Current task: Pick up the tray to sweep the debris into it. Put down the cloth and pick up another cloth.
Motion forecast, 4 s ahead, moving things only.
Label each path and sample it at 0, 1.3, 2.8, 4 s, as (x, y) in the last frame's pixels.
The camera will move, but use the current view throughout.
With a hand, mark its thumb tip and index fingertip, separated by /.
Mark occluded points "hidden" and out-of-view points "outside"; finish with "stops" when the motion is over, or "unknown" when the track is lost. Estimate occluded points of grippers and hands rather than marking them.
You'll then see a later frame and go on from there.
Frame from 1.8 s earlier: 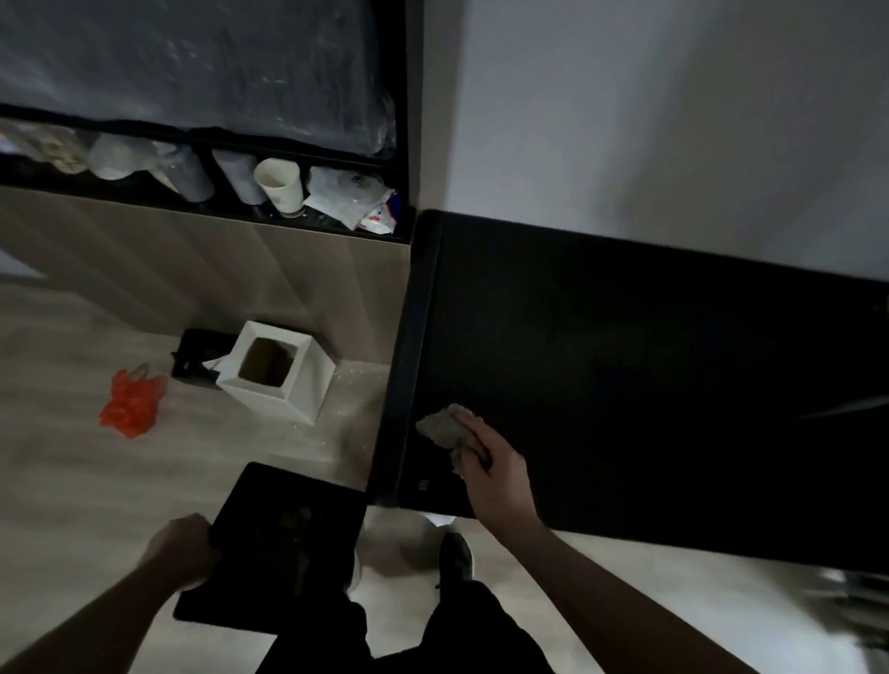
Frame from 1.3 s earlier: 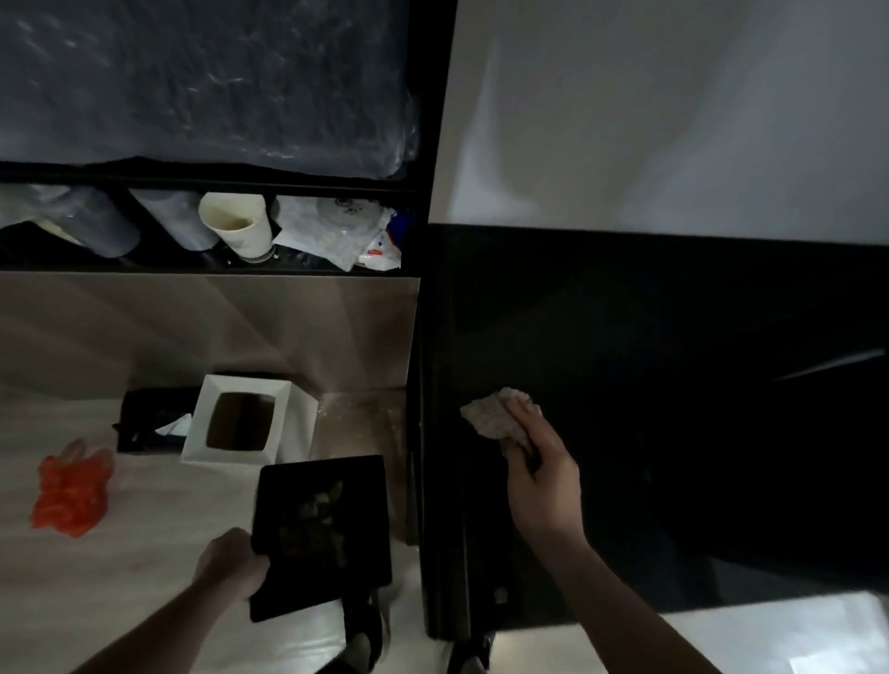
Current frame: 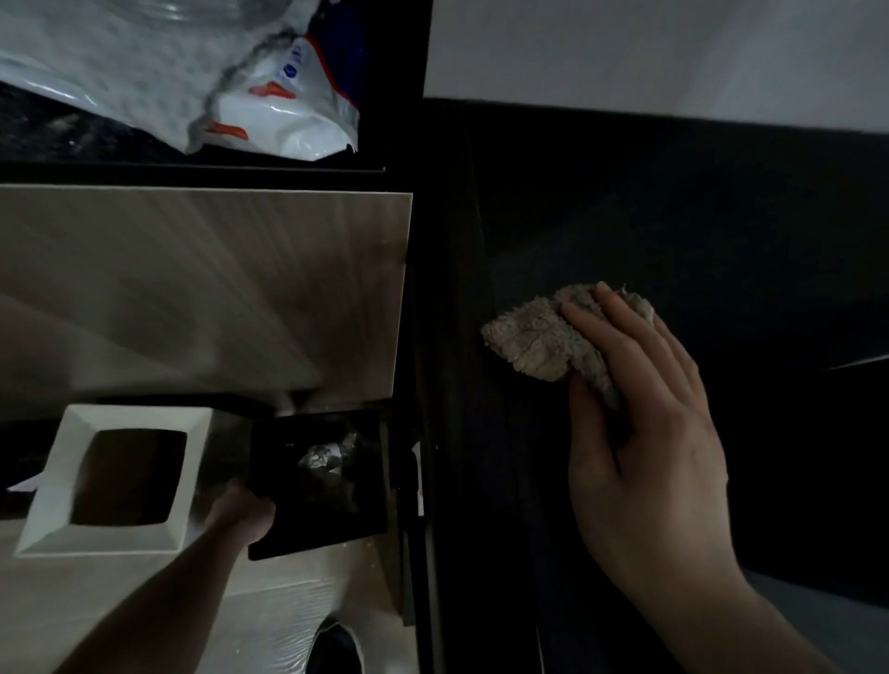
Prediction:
black square tray: (320, 481) (274, 499) stops
gray cloth: (558, 338) (664, 591) outside outside
left hand: (266, 497)/(250, 494) outside unknown
right hand: (575, 389)/(572, 303) outside unknown

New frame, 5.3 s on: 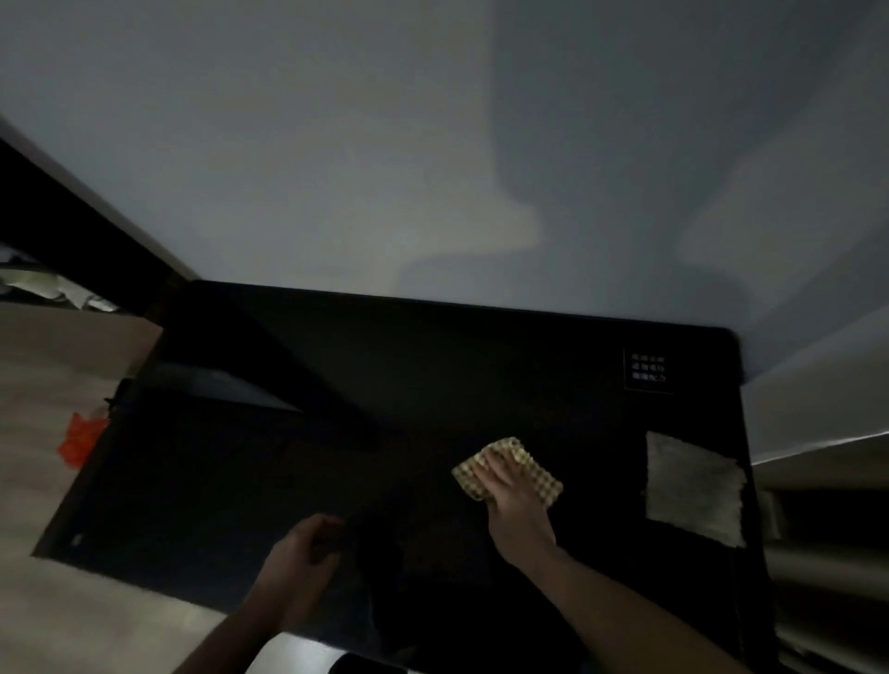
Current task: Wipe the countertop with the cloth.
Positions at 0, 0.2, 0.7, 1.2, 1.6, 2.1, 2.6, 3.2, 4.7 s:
yellow checkered cloth: (507, 474) (496, 506) (422, 575) (398, 554) (391, 550) (239, 481) (223, 318) (165, 424) (141, 519)
left hand: (334, 563)/(346, 534) (306, 563)/(318, 536) (197, 594)/(208, 571) (161, 576)/(173, 555) (100, 521)/(114, 491) (109, 439)/(108, 418) (110, 421)/(118, 416) (106, 419)/(118, 411) (100, 416)/(115, 411)
right hand: (492, 497)/(475, 462) (474, 522)/(472, 479) (392, 572)/(427, 527) (355, 553)/(405, 514) (351, 540)/(397, 516) (225, 493)/(237, 454) (217, 331)/(221, 304) (146, 442)/(138, 412) (114, 535)/(109, 510)

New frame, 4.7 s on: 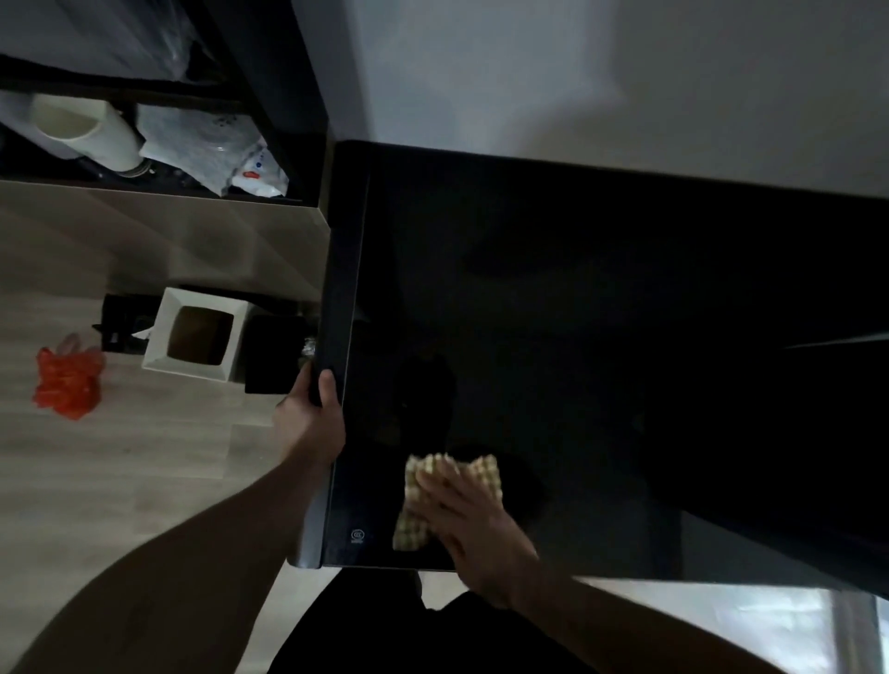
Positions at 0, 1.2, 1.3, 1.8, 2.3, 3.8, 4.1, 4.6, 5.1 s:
yellow checkered cloth: (444, 496) (500, 336) (500, 387) (532, 520) (550, 395) (650, 405) (682, 530) (768, 364) (762, 267)
left hand: (323, 370)/(314, 359) (322, 373)/(318, 362) (323, 371)/(317, 364) (352, 405)/(317, 368) (418, 492)/(371, 422) (472, 494)/(383, 422) (473, 495)/(380, 425) (628, 499)/(579, 416) (662, 484)/(600, 403)
right hand: (438, 526)/(408, 495) (480, 356)/(478, 317) (481, 411)/(474, 371) (539, 540)/(524, 492) (526, 419)/(530, 375) (625, 439)/(620, 391) (671, 555)/(660, 497) (774, 386)/(768, 341) (754, 293)/(760, 245)

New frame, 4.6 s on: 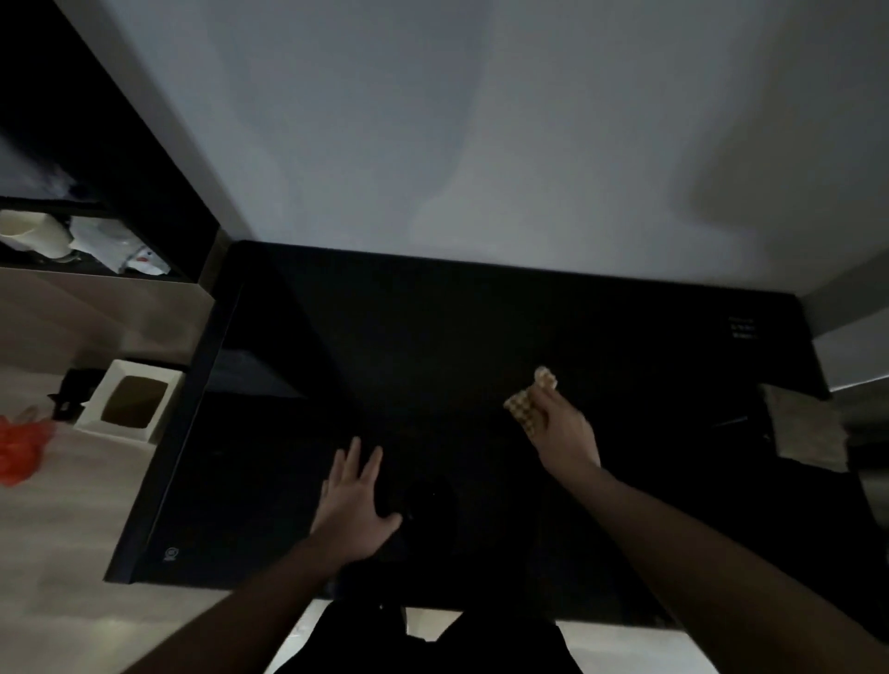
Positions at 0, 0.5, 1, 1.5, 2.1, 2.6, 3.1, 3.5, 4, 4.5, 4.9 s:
yellow checkered cloth: (533, 402) (557, 331) (553, 523) (635, 385) (665, 510) (585, 517) (722, 578) (717, 348) (734, 480) (778, 476) (872, 592)
left hand: (403, 516)/(376, 444) (457, 513)/(406, 437) (460, 517)/(409, 433) (461, 518)/(412, 433) (456, 518)/(411, 443) (533, 592)/(506, 525) (566, 551)/(526, 491) (601, 505)/(551, 445) stops
right hand: (537, 420)/(534, 383) (551, 351)/(555, 315) (557, 560)/(535, 518) (656, 415)/(638, 377) (674, 541)/(642, 503) (606, 531)/(563, 511) (746, 575)/(711, 569) (731, 360)/(711, 336) (745, 507)/(709, 480) (800, 495)/(768, 468) outside/(858, 579)

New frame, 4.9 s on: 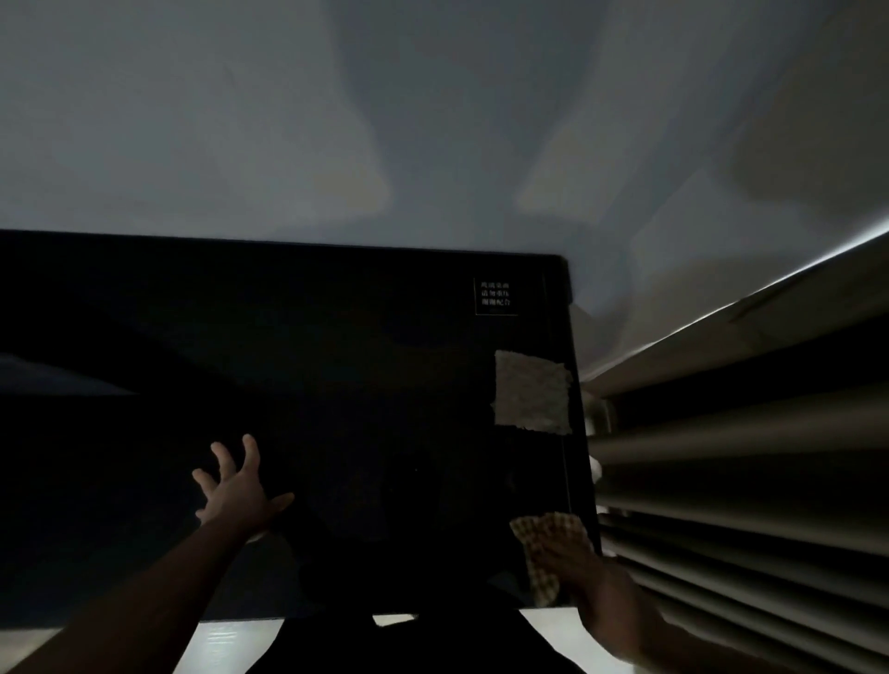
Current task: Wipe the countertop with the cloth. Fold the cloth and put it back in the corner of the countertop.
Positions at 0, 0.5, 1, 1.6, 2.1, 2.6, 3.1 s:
yellow checkered cloth: (551, 553) (518, 308) (483, 304) (409, 469) (416, 475) (490, 348) (524, 294)
left hand: (295, 498)/(252, 436) (294, 496)/(248, 434) (292, 493)/(247, 433) (320, 475)/(296, 428) (409, 460)/(401, 458) (481, 321)/(489, 313) (497, 293)/(487, 264)
right hand: (575, 577)/(536, 542) (535, 314)/(524, 291) (474, 342)/(462, 323) (420, 459)/(424, 420) (437, 455)/(447, 433) (497, 331)/(494, 331) (544, 296)/(554, 273)

